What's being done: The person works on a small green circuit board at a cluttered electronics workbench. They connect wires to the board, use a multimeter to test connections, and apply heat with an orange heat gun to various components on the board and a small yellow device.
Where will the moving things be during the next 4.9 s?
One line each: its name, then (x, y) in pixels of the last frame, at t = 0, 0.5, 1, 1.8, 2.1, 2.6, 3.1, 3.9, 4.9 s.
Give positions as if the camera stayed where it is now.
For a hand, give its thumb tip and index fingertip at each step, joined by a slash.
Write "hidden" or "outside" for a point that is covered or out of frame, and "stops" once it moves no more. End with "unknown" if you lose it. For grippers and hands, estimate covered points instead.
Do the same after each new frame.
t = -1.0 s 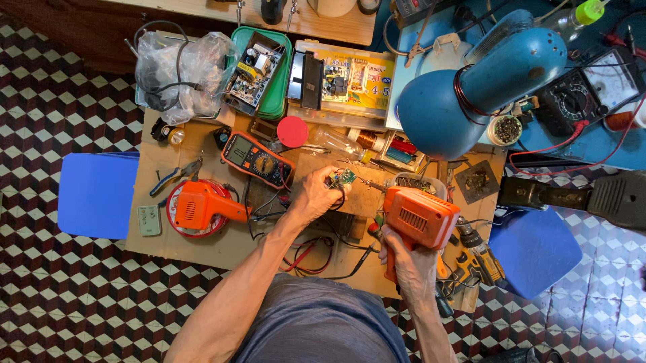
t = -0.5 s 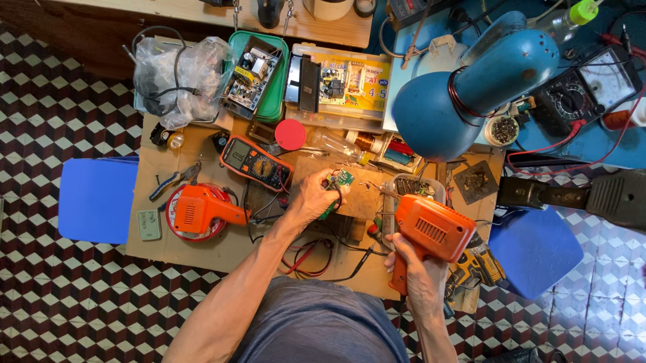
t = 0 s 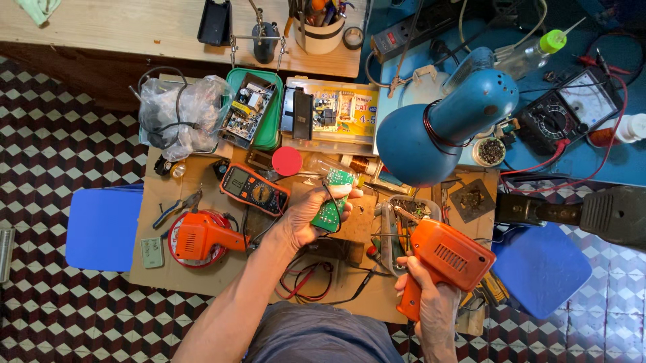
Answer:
orange soldering heat gun: (449, 256) (448, 252) (447, 251) (452, 240) (439, 220) (433, 226) (443, 229) stops
black power cord with plug: (338, 266) (338, 266) (338, 266) (338, 266) (338, 266) (338, 266) (338, 266) (286, 261) (463, 196)
left hand: (344, 190)/(350, 185) (347, 186)/(358, 184) (356, 193)/(359, 190) (334, 221)/(324, 175) (334, 227)/(324, 179) (280, 226)/(276, 207) (275, 261)/(276, 253) (277, 252)/(284, 248) (292, 234)/(302, 241)
right hand: (414, 260)/(413, 254) (413, 254)/(412, 247) (413, 254)/(411, 249) (453, 265)/(483, 253) (439, 245)/(464, 235) (441, 264)/(466, 253) (362, 308)/(369, 295) (357, 313)/(364, 300) (460, 159)/(457, 153)

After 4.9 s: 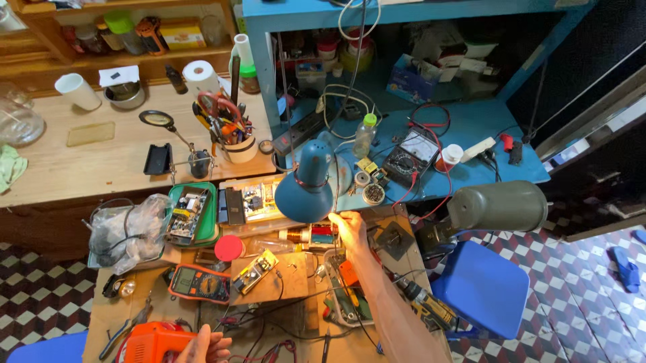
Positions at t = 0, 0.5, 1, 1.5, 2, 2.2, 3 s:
black power cord with plug: (334, 237) (328, 188) (306, 145) (320, 149) (331, 145) (331, 142) (336, 148)
left hand: (209, 318)/(223, 329) (218, 302)/(229, 308) (222, 207)/(222, 198) (248, 180)/(245, 171) (278, 160)/(267, 145) stops
right hand: (331, 215)/(332, 214) (342, 156)/(338, 160) (303, 125)/(302, 132) (310, 151)/(315, 147) (302, 127)/(305, 123) (292, 126)/(294, 122) (296, 136)/(306, 138)

